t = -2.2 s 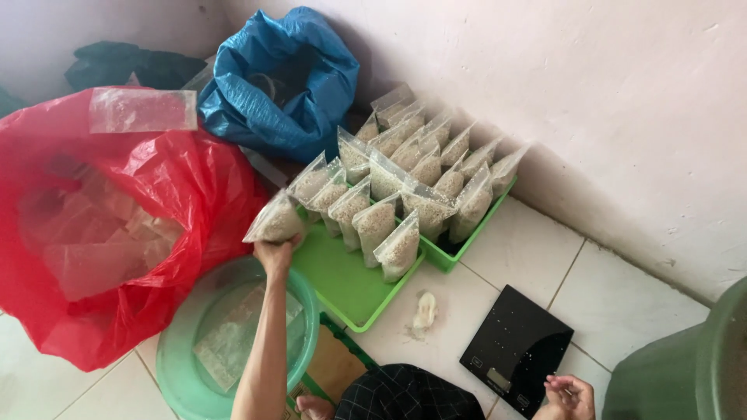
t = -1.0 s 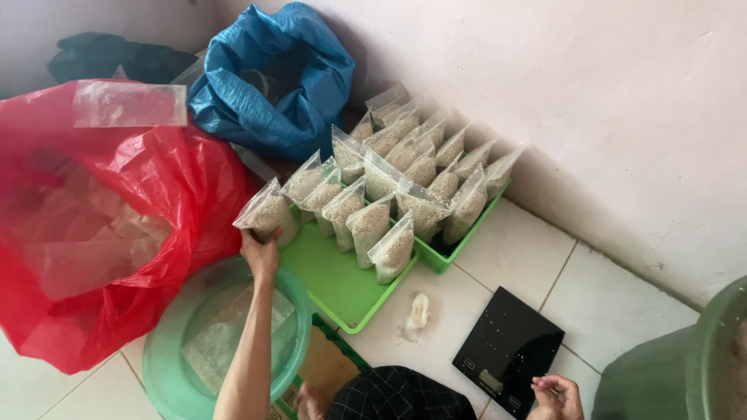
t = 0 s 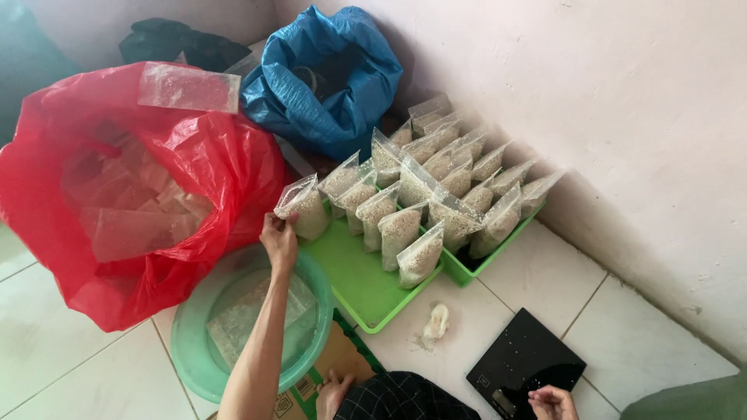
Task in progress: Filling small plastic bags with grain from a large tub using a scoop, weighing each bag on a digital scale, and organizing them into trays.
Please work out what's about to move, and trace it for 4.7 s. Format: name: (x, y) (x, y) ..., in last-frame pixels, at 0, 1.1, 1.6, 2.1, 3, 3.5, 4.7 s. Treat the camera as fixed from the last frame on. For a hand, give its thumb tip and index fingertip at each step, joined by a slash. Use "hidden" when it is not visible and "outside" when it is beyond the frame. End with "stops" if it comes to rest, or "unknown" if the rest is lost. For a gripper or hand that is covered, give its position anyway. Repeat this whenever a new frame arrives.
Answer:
clear plastic bag: (251, 317) (251, 317) (262, 304) (293, 272) (583, 407) (558, 406) (554, 406)
left hand: (296, 213)/(288, 215) (311, 314)/(288, 266) (305, 305)/(288, 259) (323, 280)/(290, 243) outside/(557, 380) outside/(542, 382) outside/(559, 364)

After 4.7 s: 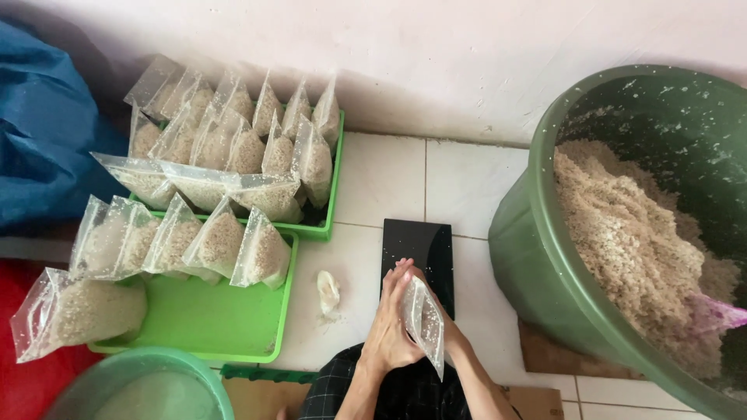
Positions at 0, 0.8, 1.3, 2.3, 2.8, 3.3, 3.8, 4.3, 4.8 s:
clear plastic bag: (424, 321) (420, 320) (436, 325) outside outside outside outside (746, 179) outside
magenta plastic scoop: (717, 315) (717, 315) (717, 315) (717, 315) (714, 325) (740, 298) outside outside (664, 270)
left hand: (437, 336)/(412, 271) (435, 331)/(416, 279) (456, 333)/(440, 278) outside/(733, 135) outside (736, 227)/(745, 141) (728, 232)/(740, 140) (707, 226)/(733, 137) (744, 203)/(729, 117)
right hand: (398, 317)/(406, 266) (402, 299)/(396, 278) (405, 310)/(405, 276) (690, 349)/(688, 324) outside outside outside outside outside

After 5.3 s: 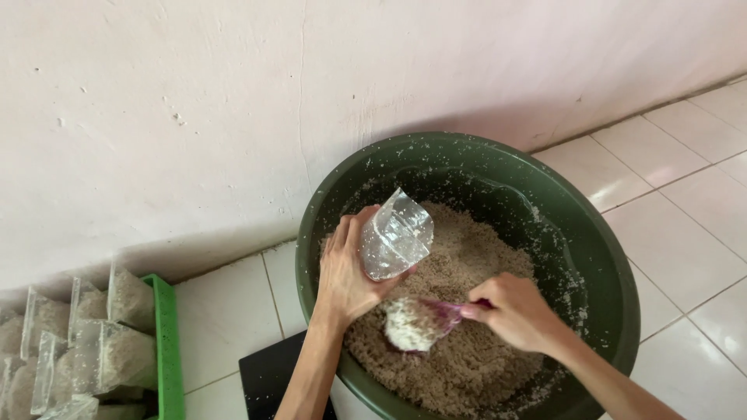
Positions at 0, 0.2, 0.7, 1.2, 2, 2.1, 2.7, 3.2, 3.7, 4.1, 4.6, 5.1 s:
clear plastic bag: (394, 237) (400, 243) stops
magenta plastic scoop: (439, 315) (487, 284) (468, 223) (472, 194) (452, 272) (452, 271) (477, 205) (437, 215) (455, 257) (446, 283) (508, 223) (443, 220)
left hand: (416, 271)/(375, 207) (413, 282)/(381, 211) (416, 289)/(392, 218) (415, 285)/(389, 220) (411, 284)/(388, 216) stops
right hand: (471, 309)/(472, 318) (525, 278)/(525, 293) (508, 215)/(526, 238) (515, 201)/(530, 212) (459, 271)/(486, 271) (467, 270)/(495, 270) (510, 191)/(537, 208) (484, 208)/(507, 220) (489, 253)/(496, 254) (463, 281)/(487, 287) (538, 211)/(562, 229) (487, 204)/(505, 217)

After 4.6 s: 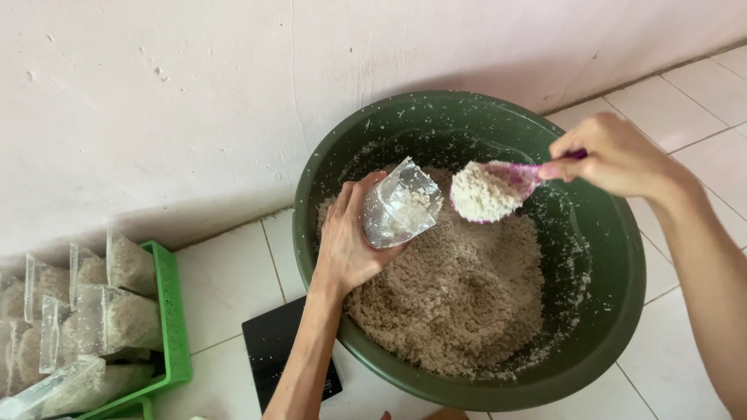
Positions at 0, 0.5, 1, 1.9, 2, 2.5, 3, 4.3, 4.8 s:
magenta plastic scoop: (511, 183) (443, 179) (503, 178) (489, 230) (504, 211) (450, 175) (485, 141) (482, 208) (450, 169)
right hand: (543, 168)/(567, 187) (490, 160)/(508, 173) (536, 163)/(576, 178) (525, 221)/(527, 231) (545, 201)/(546, 211) (499, 161)/(507, 171) (529, 156)/(545, 160) (512, 198)/(530, 216) (490, 152)/(517, 171)

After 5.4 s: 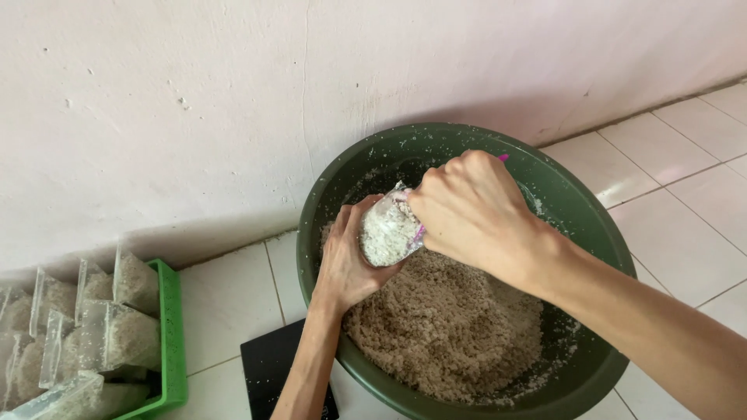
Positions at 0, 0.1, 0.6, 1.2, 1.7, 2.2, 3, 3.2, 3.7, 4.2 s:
clear plastic bag: (389, 229) (390, 229) (396, 227) (395, 225) (399, 228) (398, 227) (399, 225) (401, 213) (417, 217) (413, 223)
magenta plastic scoop: (413, 224) (407, 202) (486, 189) (452, 247) (493, 197) (442, 199) (451, 253) (456, 256) (496, 254) (496, 254)
left hand: (405, 262)/(382, 199) (405, 262)/(381, 198) (403, 264)/(378, 197) (405, 261)/(384, 197) (399, 267)/(380, 199) (400, 263)/(379, 199) (411, 257)/(388, 197) (424, 242)/(388, 182) (459, 235)/(411, 183) (447, 235)/(405, 191)
right hand: (443, 206)/(457, 209) (448, 206)/(465, 210) (535, 175)/(553, 187) (468, 246)/(487, 252) (523, 189)/(543, 205) (497, 194)/(500, 195) (469, 242)/(487, 247) (477, 249)/(492, 256) (415, 297)/(422, 275) (411, 296)/(407, 255)

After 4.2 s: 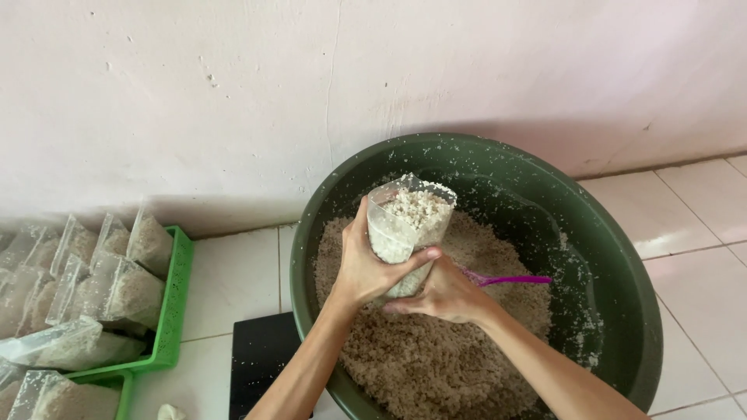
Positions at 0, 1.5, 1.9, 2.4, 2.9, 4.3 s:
clear plastic bag: (407, 233) (412, 245) (420, 240) (412, 241) (410, 237) (427, 222)
left hand: (435, 252)/(401, 199) (376, 212)/(386, 209) (375, 215)/(385, 215) (378, 215)/(385, 216) (381, 213)/(388, 210) (429, 262)/(410, 221)
right hand: (395, 307)/(400, 265) (397, 288)/(399, 225) (397, 278)/(409, 216) (391, 283)/(399, 223) (388, 286)/(397, 221) (404, 293)/(412, 215)

